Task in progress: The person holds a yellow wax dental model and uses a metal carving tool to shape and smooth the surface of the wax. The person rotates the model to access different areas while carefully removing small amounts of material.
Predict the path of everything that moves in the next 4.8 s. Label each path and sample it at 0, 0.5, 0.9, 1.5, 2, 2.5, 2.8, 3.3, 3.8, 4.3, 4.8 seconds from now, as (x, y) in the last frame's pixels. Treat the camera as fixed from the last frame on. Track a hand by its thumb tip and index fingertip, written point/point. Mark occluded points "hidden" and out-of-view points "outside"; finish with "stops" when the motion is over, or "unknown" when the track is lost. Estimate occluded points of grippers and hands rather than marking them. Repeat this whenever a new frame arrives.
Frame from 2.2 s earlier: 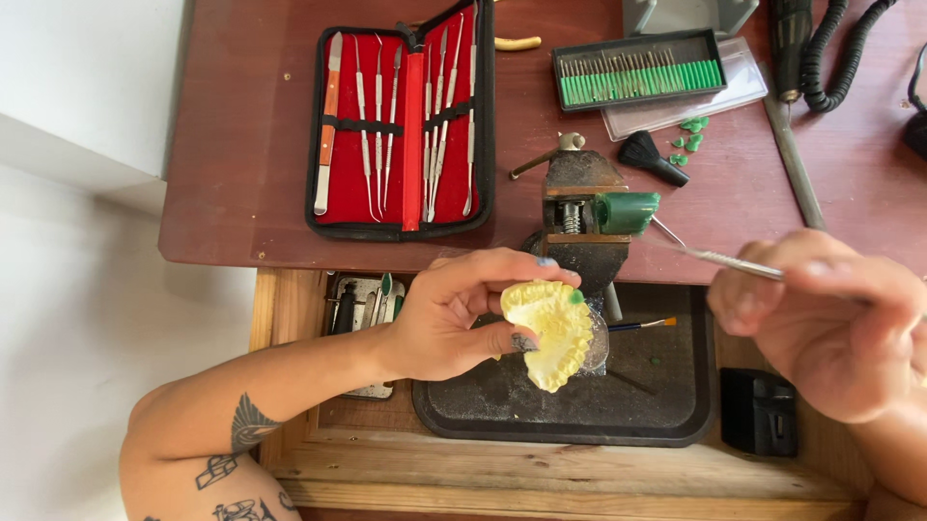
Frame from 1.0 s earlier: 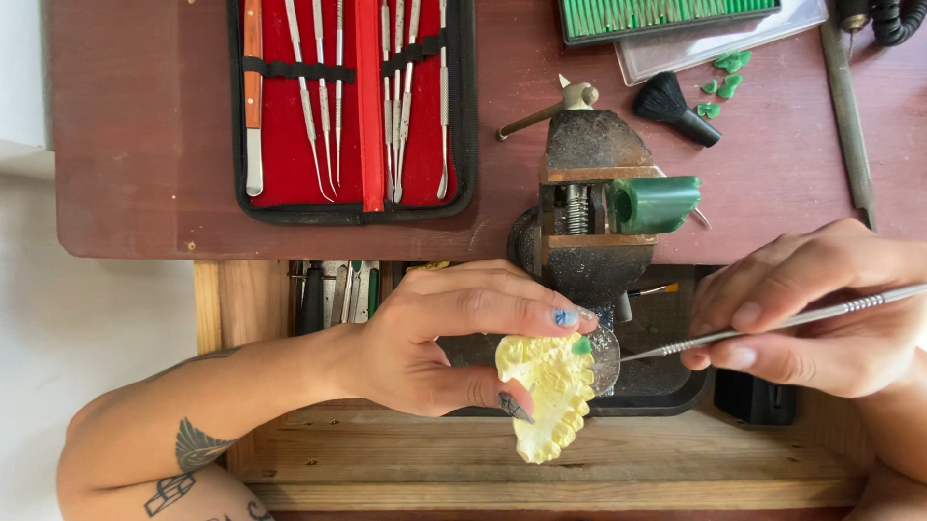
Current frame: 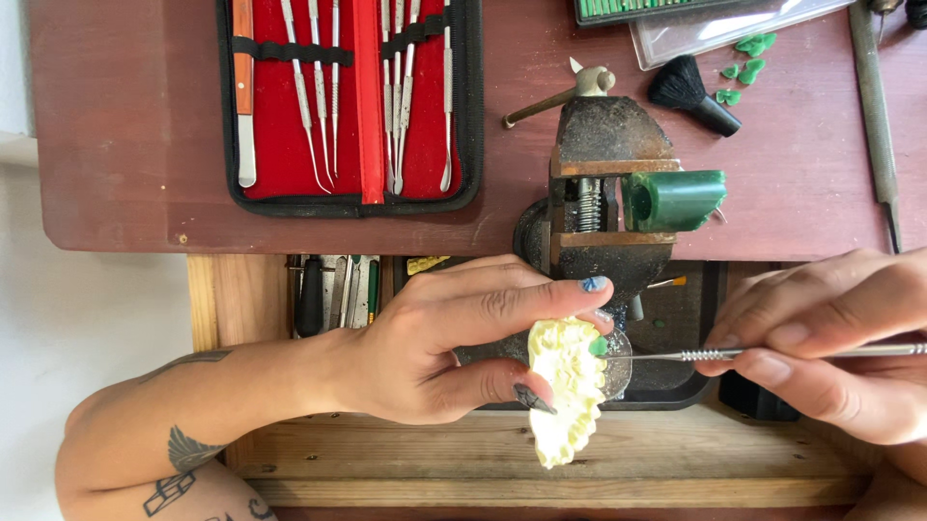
yellow dental model with green wax tooth: (568, 388) (562, 389) (563, 394) (567, 401) (570, 408) (560, 398) (554, 386) (555, 385) (560, 379) stops
metal wax carving tool: (789, 353) (805, 370) (790, 342) (790, 404) (766, 441) (832, 428) (824, 377) (793, 406) (808, 370) (819, 398) (812, 379)
left hand: (538, 390)/(592, 288) (533, 391)/(577, 305) (545, 401)/(580, 314) (547, 413)/(571, 322) (550, 432)/(570, 344) (521, 399)/(576, 329) (527, 360)/(581, 299) (534, 377)/(585, 296) (522, 370)/(598, 288) (524, 373)/(595, 289) (519, 361)/(600, 291)
right hand: (756, 369)/(786, 335) (747, 380)/(741, 395) (749, 362)/(775, 339) (730, 398)/(728, 394) (709, 442)/(745, 430) (796, 437)/(775, 414) (795, 394)/(798, 381) (778, 428)/(745, 411) (781, 390)/(784, 365) (811, 410)/(801, 405) (793, 392)/(787, 381)

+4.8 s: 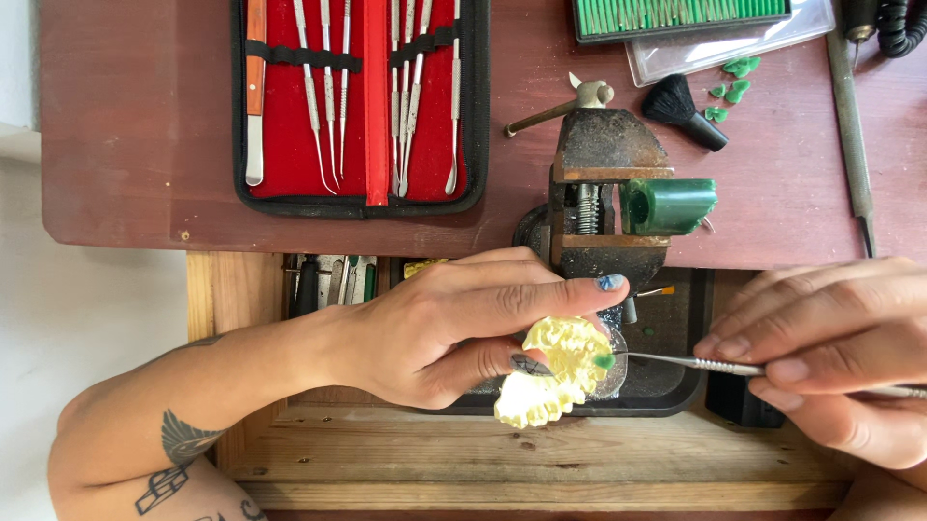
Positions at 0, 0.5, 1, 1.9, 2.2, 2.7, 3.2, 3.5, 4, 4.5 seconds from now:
yellow dental model with green wax tooth: (558, 369) (560, 366) (560, 372) (560, 393) (566, 393) (560, 375) (561, 371) stops
metal wax carving tool: (797, 376) (779, 314) (787, 315) (810, 408) (837, 427) (802, 386) (769, 357) (763, 347) (763, 397) (753, 423)
left hand: (524, 354)/(601, 288) (527, 352)/(600, 286) (524, 359)/(601, 292) (503, 416)/(549, 309) (516, 491)/(550, 445) (565, 424)/(565, 362) (562, 420)/(553, 370) (558, 415)/(554, 367) stops
right hand: (779, 389)/(774, 378) (759, 335)/(760, 312) (762, 337)/(762, 312) (726, 412)/(735, 386) (885, 494)/(776, 420) (755, 406)/(784, 383) (739, 377)/(763, 360) (734, 372)/(757, 347) (745, 407)/(754, 401) (718, 424)/(711, 395)

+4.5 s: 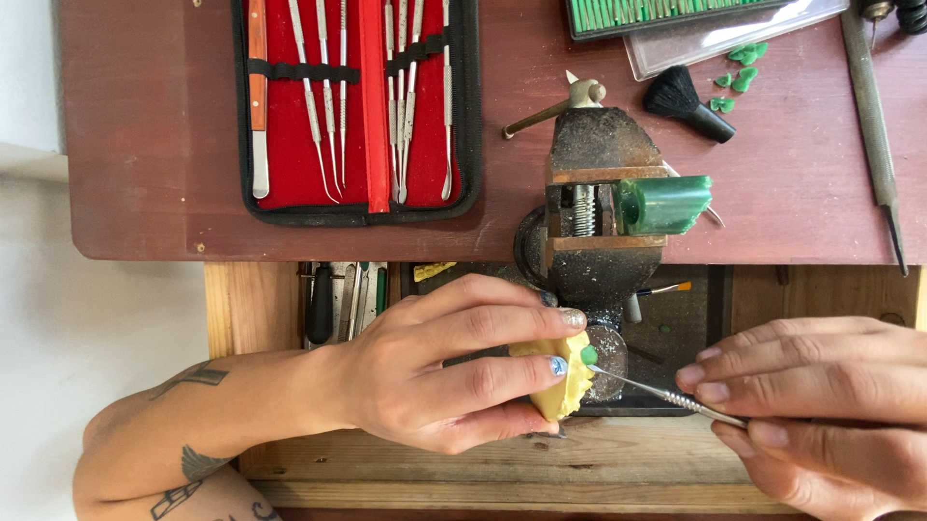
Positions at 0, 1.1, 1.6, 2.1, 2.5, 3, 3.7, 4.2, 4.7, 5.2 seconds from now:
metal wax carving tool: (760, 428) (774, 354) (773, 380) (771, 346) (765, 333) (791, 367) (774, 366) (771, 343) (766, 377) (774, 324)
left hand: (553, 424)/(549, 368) (531, 420)/(548, 413) (536, 420)/(553, 413) (535, 418)/(557, 406) (535, 416)/(556, 406) (538, 413)/(556, 404) (535, 418)/(557, 404) (537, 414)/(560, 406) (535, 412)/(549, 403) (536, 406)/(554, 397)
right hand: (724, 429)/(715, 399) (738, 388)/(744, 359) (739, 401)/(763, 387) (739, 376)/(753, 356) (733, 369)/(744, 343) (774, 392)/(797, 369) (733, 398)/(751, 379) (740, 376)/(760, 351) (743, 400)/(765, 387) (719, 372)/(732, 340)

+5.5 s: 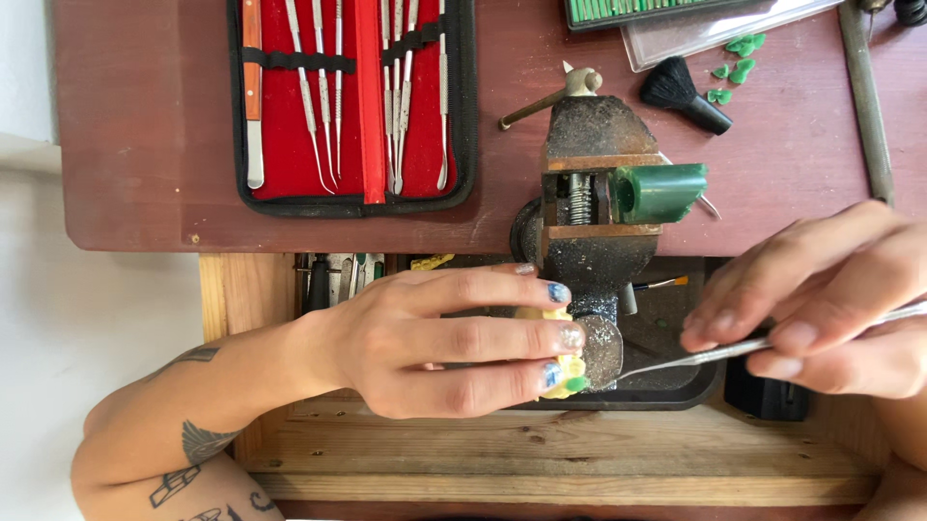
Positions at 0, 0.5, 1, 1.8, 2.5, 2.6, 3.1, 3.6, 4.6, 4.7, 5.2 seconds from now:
yellow dental model with green wax tooth: (558, 353) (540, 354) (533, 353) (541, 353) (584, 396) (599, 411) (575, 426) (581, 438) (646, 477) (642, 463) (678, 453)
metal wax carving tool: (797, 336) (724, 339) (712, 344) (706, 309) (809, 384) (801, 415) (796, 483) (802, 500) outside outside outside
left hand: (528, 384)/(541, 375) (515, 385)/(512, 379) (499, 378)/(507, 375) (506, 375)/(511, 375) (565, 424)/(570, 404) (579, 454)/(591, 436) (591, 478)/(601, 493) (586, 509)/(604, 502) (618, 507)/(617, 468) (626, 477)/(627, 460) (645, 489)/(650, 478)
right hand: (762, 367)/(791, 342) (695, 381)/(712, 353) (682, 373)/(694, 353) (678, 344)/(688, 321) (688, 474)/(812, 434) (645, 461)/(801, 435) (630, 494)/(803, 512) (631, 507)/outside outside outside (659, 520)/outside

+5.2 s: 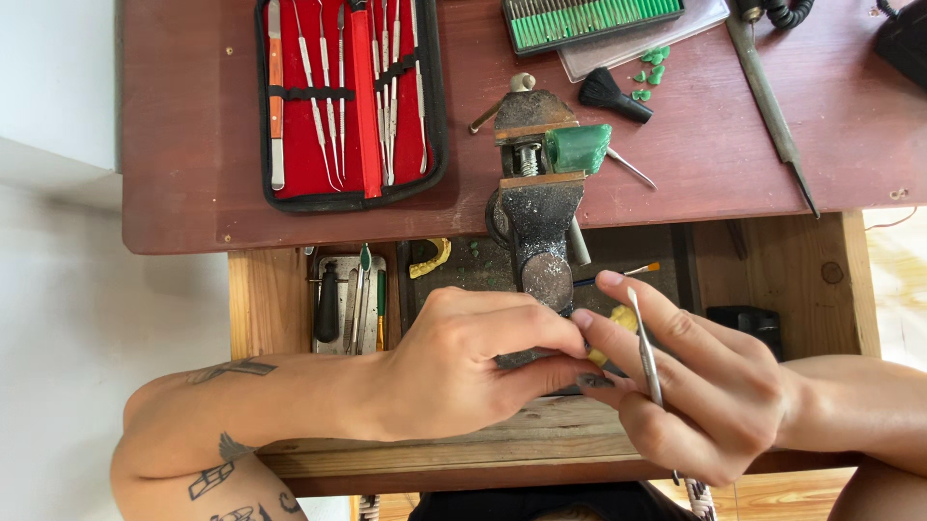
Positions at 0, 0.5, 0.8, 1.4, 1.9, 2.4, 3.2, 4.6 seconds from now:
yellow dental model with green wax tooth: (610, 337) (613, 308) (622, 344) (617, 326) (623, 328) (610, 325) (546, 325) (526, 306)
metal wax carving tool: (655, 386) (673, 346) (724, 377) (709, 369) (728, 336) (730, 330) (753, 348) (699, 289)
left hand: (588, 370)/(588, 356) (589, 339)/(582, 310) (595, 371)/(616, 335) (587, 350)/(585, 342) (579, 360)/(590, 320) (593, 376)/(584, 323) (533, 330)/(568, 304) (529, 304)/(567, 298)
right hand: (598, 389)/(654, 404) (607, 363)/(621, 351) (636, 380)/(693, 413) (591, 367)/(680, 394) (609, 378)/(708, 364) (595, 375)/(694, 364) (732, 375)/(721, 363) (670, 312)/(691, 282)

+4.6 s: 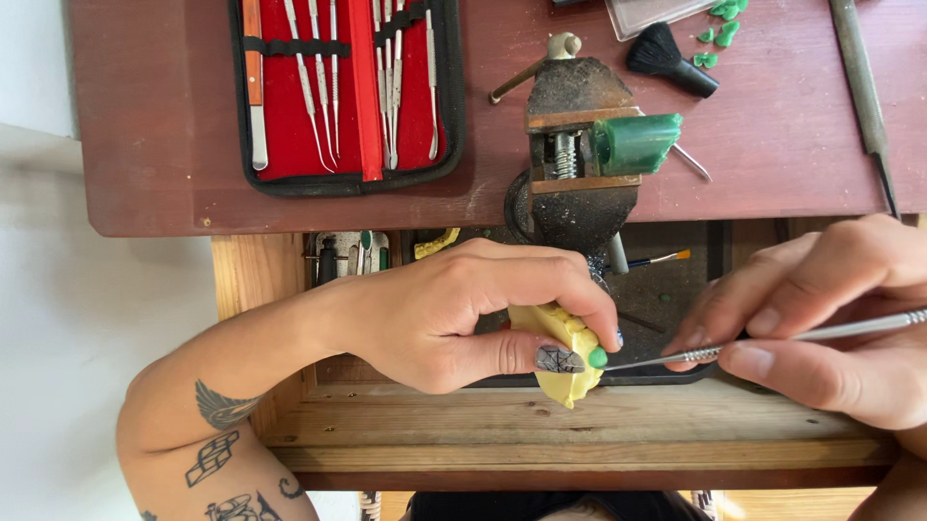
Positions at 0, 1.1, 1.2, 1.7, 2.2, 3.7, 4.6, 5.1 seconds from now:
yellow dental model with green wax tooth: (562, 352) (556, 348) (556, 348) (555, 351) (558, 353) (558, 351) (580, 365) (582, 339)
metal wax carving tool: (782, 340) (766, 414) (768, 415) (783, 411) (790, 349) (819, 362) (849, 341) (839, 356)
left hand: (567, 356)/(613, 343) (563, 351)/(607, 336) (563, 356)/(607, 336) (561, 358)/(607, 340) (566, 359)/(611, 341) (559, 352)/(602, 338) (531, 433)/(610, 296) (561, 365)/(637, 279)
right hand: (737, 361)/(773, 330) (715, 407)/(695, 378) (715, 406)/(699, 376) (724, 412)/(696, 379) (739, 370)/(773, 349) (770, 379)/(806, 347) (810, 367)/(840, 334) (781, 352)/(782, 352)

